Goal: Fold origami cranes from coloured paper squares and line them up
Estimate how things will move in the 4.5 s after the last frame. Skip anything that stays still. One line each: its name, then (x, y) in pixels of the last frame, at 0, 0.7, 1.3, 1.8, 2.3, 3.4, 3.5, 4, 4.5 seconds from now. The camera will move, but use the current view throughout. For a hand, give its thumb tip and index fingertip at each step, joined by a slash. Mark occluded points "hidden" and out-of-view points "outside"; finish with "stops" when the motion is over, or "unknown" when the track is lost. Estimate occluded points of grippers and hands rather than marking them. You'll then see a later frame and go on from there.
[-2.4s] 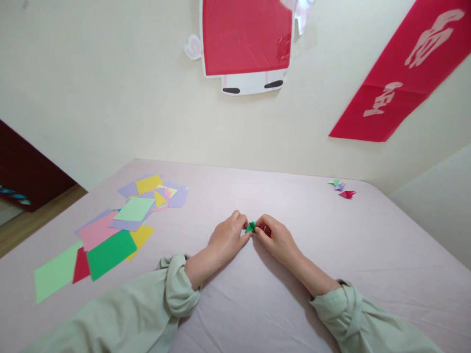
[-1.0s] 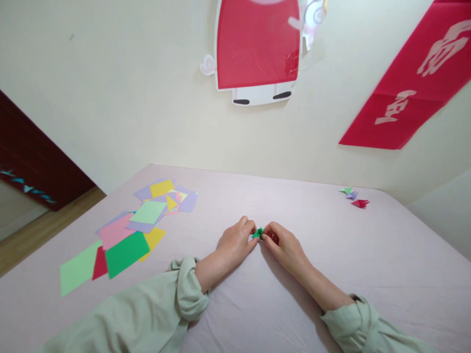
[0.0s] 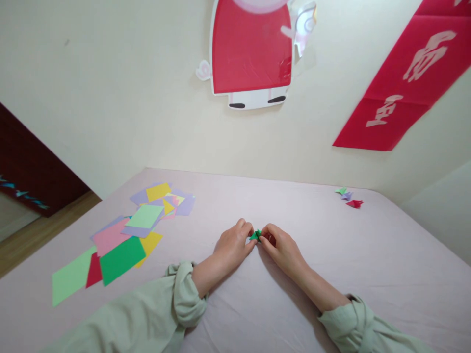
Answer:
green origami crane: (256, 235) (254, 236) (253, 236) (254, 236) (272, 226) (359, 211) stops
right hand: (261, 239)/(261, 241) (261, 238)/(261, 242) (261, 238)/(262, 241) (261, 238)/(262, 242) (276, 226)/(277, 230) (364, 213)/(364, 215) (364, 213)/(364, 214) (363, 213)/(362, 215) (340, 205)/(339, 207)

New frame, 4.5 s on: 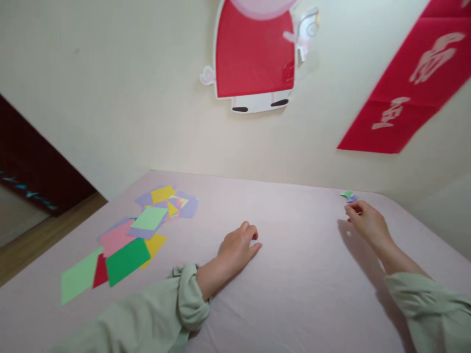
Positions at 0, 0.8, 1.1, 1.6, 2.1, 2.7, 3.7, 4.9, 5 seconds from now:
light green paper square: (149, 218) (149, 218) (149, 218) (153, 220) (151, 218) hidden hidden (156, 220) (161, 219)
lavender paper square: hidden hidden hidden hidden hidden (216, 215) (245, 229) (250, 232) (250, 235)
left hand: (257, 246)/(255, 240) (215, 234)/(215, 229) (163, 225)/(153, 215) (159, 227)/(150, 218) (150, 228)/(152, 220) (207, 215)/(211, 221) (236, 229)/(240, 230) (153, 217)/(152, 206) (167, 217)/(165, 200)
right hand: (345, 209)/(344, 211) (259, 236)/(258, 238) (258, 237)/(258, 239) (259, 237)/(258, 239) (259, 238)/(258, 240) (259, 235)/(253, 230) (264, 228)/(261, 225) (264, 234)/(257, 232) (264, 237)/(255, 235)

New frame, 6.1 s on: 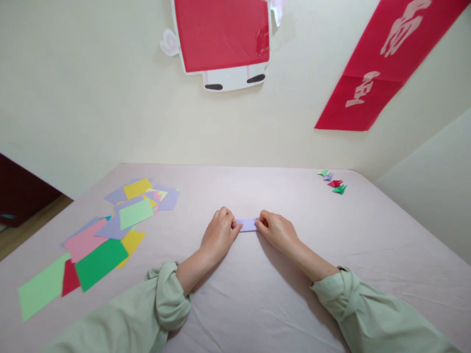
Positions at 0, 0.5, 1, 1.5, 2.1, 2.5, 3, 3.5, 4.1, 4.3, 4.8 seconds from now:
lavender paper square: (247, 225) (248, 224) (246, 224) (246, 224) (247, 223) (247, 220) (247, 214) (246, 223) stops
left hand: (240, 224)/(236, 228) (239, 222)/(235, 227) (241, 224)/(237, 219) (246, 228)/(240, 220) (247, 231)/(241, 221) (240, 223)/(241, 217) (242, 213)/(242, 216) (243, 218)/(241, 226) (246, 219)/(244, 226) (247, 220)/(245, 227) (246, 218)/(247, 224)
right hand: (258, 222)/(261, 227) (258, 220)/(261, 225) (258, 220)/(261, 226) (258, 221)/(262, 227) (257, 220)/(257, 212) (256, 219)/(249, 217) (250, 216)/(245, 218) (255, 218)/(248, 210) (254, 219)/(254, 219) (252, 219)/(252, 221) (253, 216)/(255, 224)

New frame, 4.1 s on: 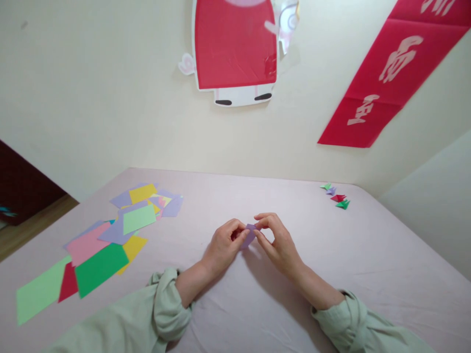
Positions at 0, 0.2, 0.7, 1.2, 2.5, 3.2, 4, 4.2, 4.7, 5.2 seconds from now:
lavender paper square: (249, 235) (249, 238) (250, 237) (249, 238) (250, 242) (250, 242) (254, 239) (254, 237) (254, 246) (254, 244)
right hand: (258, 231)/(257, 231) (256, 231)/(256, 233) (257, 227)/(259, 236) (257, 229)/(260, 237) (257, 230)/(260, 237) (256, 230)/(260, 234) (260, 223)/(261, 231) (255, 227)/(259, 235) (251, 234)/(259, 243) (254, 231)/(259, 240)

